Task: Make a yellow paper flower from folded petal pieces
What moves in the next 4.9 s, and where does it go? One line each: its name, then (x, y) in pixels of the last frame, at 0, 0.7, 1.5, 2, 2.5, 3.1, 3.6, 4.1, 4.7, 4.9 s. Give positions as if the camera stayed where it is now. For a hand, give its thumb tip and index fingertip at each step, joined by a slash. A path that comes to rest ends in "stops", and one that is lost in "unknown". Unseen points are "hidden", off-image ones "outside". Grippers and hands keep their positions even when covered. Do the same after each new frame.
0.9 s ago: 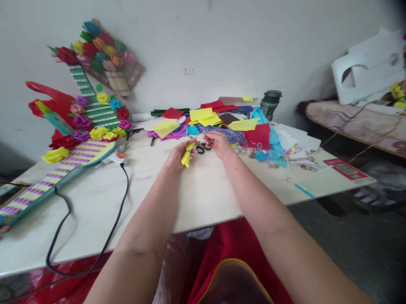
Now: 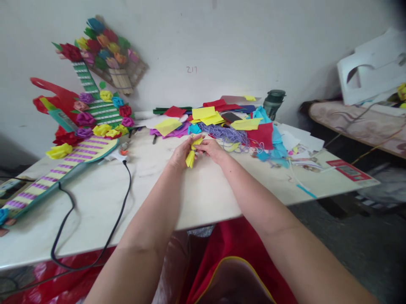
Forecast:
bundle of folded yellow paper petals: (193, 151) (199, 145) (199, 142) (200, 141) (200, 142) (197, 141) (199, 142) (200, 143) (198, 147) (198, 147)
left hand: (192, 137)/(201, 134) (202, 150)/(198, 146) (199, 149)/(199, 144) (197, 147)/(197, 142) (197, 146)/(198, 142) (194, 146)/(194, 142) (195, 147)/(196, 144) (200, 147)/(198, 145) stops
right hand: (193, 145)/(199, 149) (200, 140)/(203, 144) (205, 141)/(203, 138) (205, 142)/(206, 138) (204, 142)/(206, 140) (203, 142)/(201, 142) (200, 144)/(201, 142) (201, 142)/(204, 144) stops

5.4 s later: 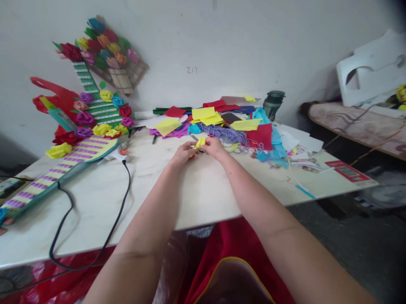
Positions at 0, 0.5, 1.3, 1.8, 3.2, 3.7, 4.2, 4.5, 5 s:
left hand: (200, 150)/(199, 145) (201, 150)/(200, 150) (200, 149)/(201, 143) (201, 150)/(198, 139) (198, 151)/(198, 155) (197, 150)/(198, 155) (196, 149)/(198, 153) (193, 148)/(195, 148) (193, 144)/(194, 138)

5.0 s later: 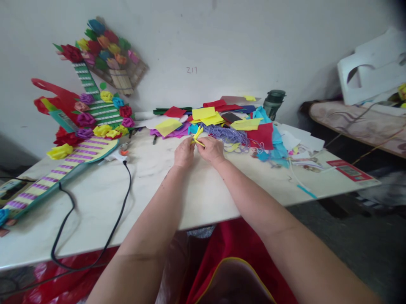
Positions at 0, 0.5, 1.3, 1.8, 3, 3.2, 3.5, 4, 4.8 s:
bundle of folded yellow paper petals: (196, 139) (198, 140) (196, 141) (196, 142) (193, 147) (193, 148) (189, 146) (188, 145) (193, 146)
left hand: (193, 144)/(195, 138) (195, 146)/(197, 140) (194, 147)/(196, 141) (194, 149)/(198, 145) (194, 141)/(195, 147) (196, 144)/(195, 150) (192, 142)/(190, 147) (190, 140)/(188, 145) (196, 142)/(193, 147)

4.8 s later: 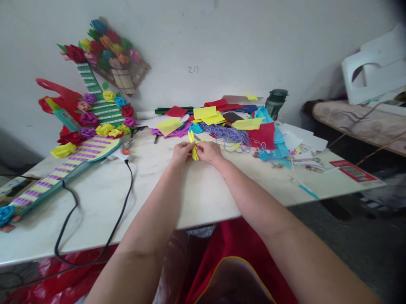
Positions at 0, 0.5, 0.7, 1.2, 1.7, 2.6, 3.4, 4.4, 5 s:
left hand: (197, 142)/(194, 146) (198, 147)/(198, 142) (198, 149)/(199, 142) (199, 149)/(201, 142) (199, 149)/(201, 141) (198, 148)/(201, 144) (197, 148)/(201, 145) (196, 147)/(197, 146) (194, 149)/(196, 147)

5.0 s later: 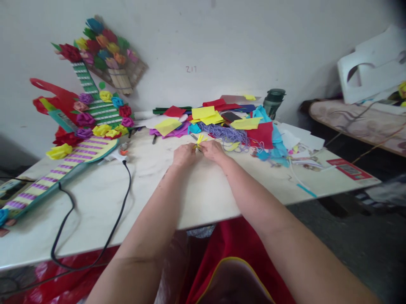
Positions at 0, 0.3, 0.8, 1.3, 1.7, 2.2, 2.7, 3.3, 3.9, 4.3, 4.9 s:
bundle of folded yellow paper petals: (199, 144) (197, 141) (199, 143) (199, 144) (198, 145) (199, 143) (197, 150) (199, 147) (197, 152) (196, 150) (196, 146)
left hand: (193, 149)/(195, 146) (193, 149)/(194, 146) (196, 150)/(196, 148) (194, 151)/(197, 149) (195, 151)/(196, 153) (195, 149)/(197, 152) (197, 155)/(195, 159) (196, 151)/(194, 156) (196, 153)/(195, 157) (197, 155)/(193, 158) (193, 152)/(193, 152)
right hand: (200, 147)/(199, 148) (199, 144)/(200, 137) (200, 147)/(201, 145) (201, 148)/(200, 149) (200, 149)/(199, 150) (201, 148)/(199, 148) (199, 155)/(200, 158) (199, 150)/(200, 152) (198, 150)/(199, 156) (198, 150)/(199, 155) (198, 151)/(198, 151)

